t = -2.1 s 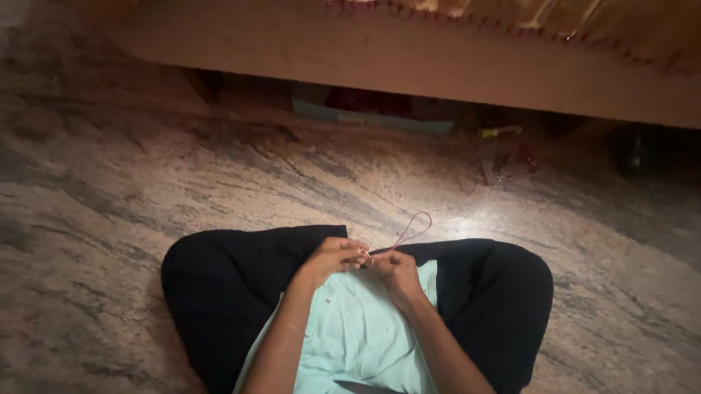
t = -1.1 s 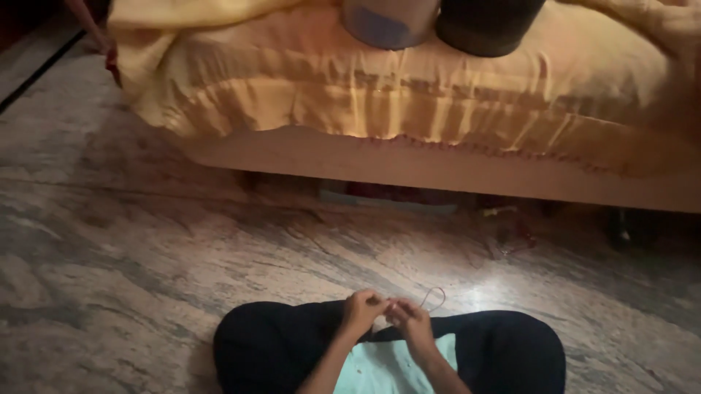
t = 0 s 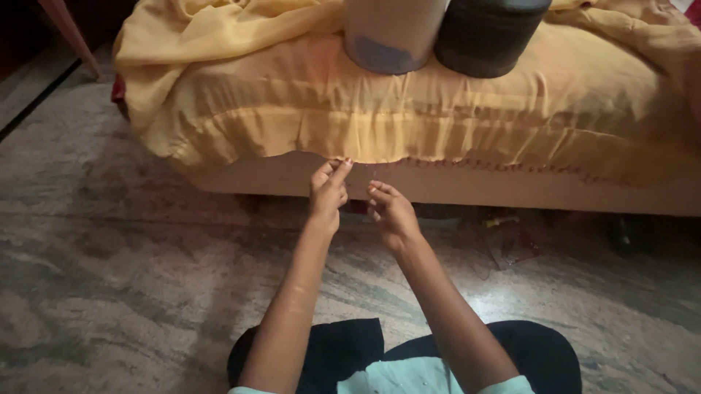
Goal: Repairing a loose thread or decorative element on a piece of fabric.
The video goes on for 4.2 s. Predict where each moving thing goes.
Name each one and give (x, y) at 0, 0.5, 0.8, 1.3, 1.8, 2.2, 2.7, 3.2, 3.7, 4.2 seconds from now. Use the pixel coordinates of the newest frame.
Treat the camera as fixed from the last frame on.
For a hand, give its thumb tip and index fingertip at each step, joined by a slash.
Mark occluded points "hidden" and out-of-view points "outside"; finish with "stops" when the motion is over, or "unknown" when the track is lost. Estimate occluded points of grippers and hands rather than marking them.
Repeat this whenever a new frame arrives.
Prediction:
red thread with needle: (370, 182) (354, 184) (356, 184) (354, 183) (351, 180) (352, 177) (352, 163) (362, 155) (350, 184) (354, 216)
left hand: (347, 160)/(344, 169) (344, 164)/(344, 173) (347, 164)/(345, 174) (346, 165)/(345, 174) (344, 163)/(344, 171) (346, 163)/(348, 169) (344, 162)/(345, 170) (343, 163)/(343, 170) (336, 183)/(339, 183) (342, 182)/(343, 182)
right hand: (373, 189)/(374, 183) (358, 182)/(362, 176) (360, 181)/(362, 175) (356, 179)/(359, 174) (355, 179)/(357, 174) (357, 177)/(356, 173) (367, 182)/(372, 175) (376, 144)/(374, 145) (363, 188)/(361, 191) (362, 243)/(362, 246)

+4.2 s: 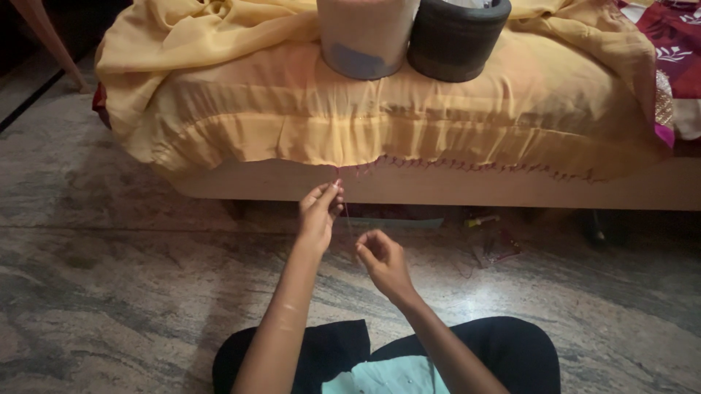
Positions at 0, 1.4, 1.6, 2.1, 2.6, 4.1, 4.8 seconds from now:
red thread with needle: (348, 219) (361, 253) (361, 253) (368, 254) (338, 186) (342, 194) (350, 189)
left hand: (334, 186)/(336, 185) (328, 176)/(332, 174) (327, 176)/(330, 175) (326, 176)/(329, 174) (335, 188)/(335, 184) (338, 208)/(339, 206) (345, 204)/(345, 201)
right hand: (358, 246)/(358, 249) (386, 330)/(385, 332) (388, 333)/(388, 335) (400, 335)/(400, 336) (392, 267)/(388, 262) (349, 221)/(346, 215) (355, 207)/(353, 197)

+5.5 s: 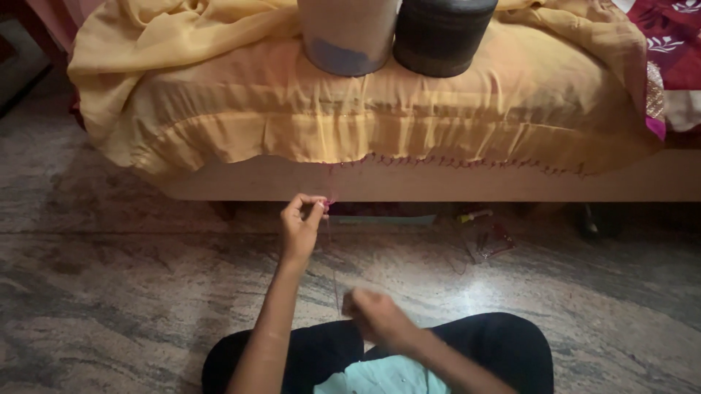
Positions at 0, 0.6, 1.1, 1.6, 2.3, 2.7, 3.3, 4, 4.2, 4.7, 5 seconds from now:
red thread with needle: (331, 243) (327, 257) (323, 193) (323, 198) (326, 168) (334, 160) (338, 158) (331, 161) (330, 161) (333, 177) (331, 181)
left hand: (320, 202)/(323, 203) (317, 179)/(316, 182) (320, 189)/(324, 193) (314, 179)/(311, 182) (318, 166)/(324, 176) (330, 154)/(326, 161) (330, 156)/(330, 153) (324, 156)/(326, 159) (325, 158)/(327, 158) (322, 179)/(320, 170) (321, 185)/(323, 185)
right hand: (351, 313)/(351, 307) (345, 344)/(345, 363) (338, 188)/(337, 180) (333, 183)/(335, 177) (336, 180)/(331, 170) (340, 173)/(339, 169) (344, 156)/(341, 157) (331, 164)/(333, 154) (342, 164)/(341, 155) (341, 182)/(341, 179) (344, 185)/(342, 184)

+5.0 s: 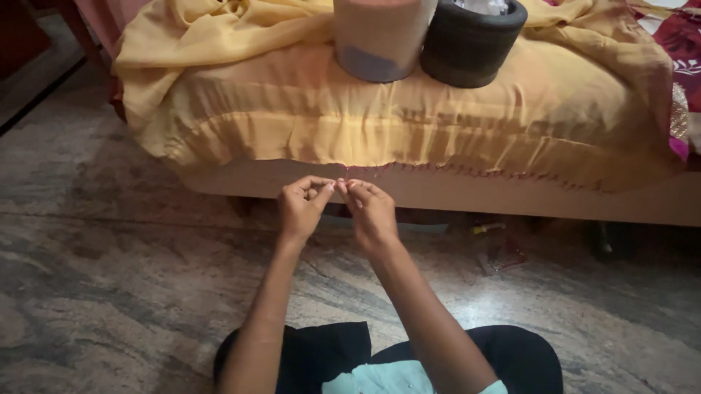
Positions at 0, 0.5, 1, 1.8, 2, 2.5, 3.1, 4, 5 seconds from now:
red thread with needle: (341, 181) (339, 179) (348, 171) (345, 174) (342, 171) (340, 167) (344, 160) hidden (360, 155)
left hand: (330, 185)/(333, 185) (327, 181)/(327, 182) (343, 168)/(345, 172) (338, 169)/(338, 172) (335, 168)/(336, 169) (335, 166)/(335, 169) (343, 145)/(337, 160) (344, 140)/(333, 157) (354, 155)/(355, 153)
right hand: (353, 185)/(351, 185) (358, 178)/(352, 182) (357, 171)/(353, 171) (351, 178)/(353, 170) (347, 174)/(348, 162) (342, 172)/(342, 164) (349, 175)/(342, 161) (351, 169)/(348, 163) (365, 154)/(361, 157)

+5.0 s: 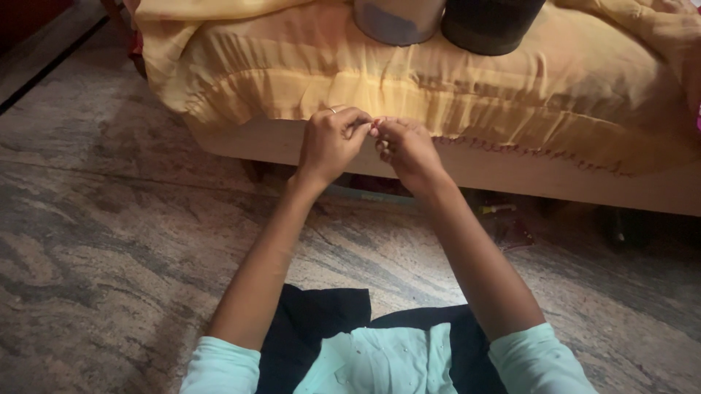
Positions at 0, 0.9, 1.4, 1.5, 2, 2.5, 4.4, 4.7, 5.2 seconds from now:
red thread with needle: (375, 125) (363, 126) (361, 130) (362, 133) (344, 145) (348, 152) (354, 152) (345, 154) (339, 154)
large black-handled scissors: hidden hidden hidden hidden hidden hidden hidden (459, 329) (424, 201)
left hand: (368, 123)/(370, 121) (360, 124)/(365, 126) (356, 126)/(361, 128) (357, 130)/(360, 133) (328, 147)/(324, 148) (339, 155)/(338, 156) (343, 151)/(349, 155) (342, 155)/(344, 157) (336, 159)/(340, 160)
right hand: (380, 125)/(376, 127) (367, 125)/(374, 123) (363, 132)/(365, 128) (365, 132)/(367, 129) (363, 146)/(357, 148) (366, 147)/(358, 149) unknown

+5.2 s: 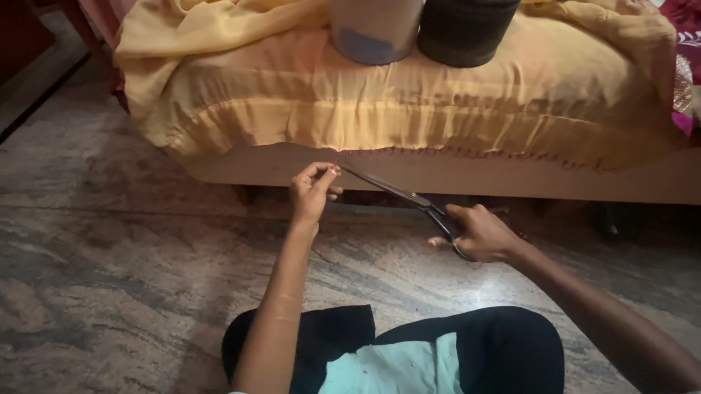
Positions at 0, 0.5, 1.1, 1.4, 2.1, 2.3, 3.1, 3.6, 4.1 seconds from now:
red thread with needle: (336, 163) (335, 163) (343, 155) (341, 152) (337, 157) (340, 156) (343, 158) (349, 156) (355, 154)
large black-handled scissors: (422, 204) (415, 200) (452, 274) (458, 319) (494, 343) stops
left hand: (334, 168)/(337, 168) (334, 169)/(337, 170) (342, 160)/(335, 158) (340, 154)/(340, 155) (338, 160)/(337, 157) (341, 160)/(340, 161) (348, 161)/(344, 169) (357, 159)/(352, 159) (364, 155)/(362, 154)
right hand: (431, 245)/(458, 237) (425, 232)/(446, 229) (457, 300)/(465, 298) (476, 354)/(484, 350) (504, 385)/(529, 372) (502, 383)/(523, 370) (500, 386)/(522, 379) (499, 382)/(517, 372) (496, 382)/(514, 377)

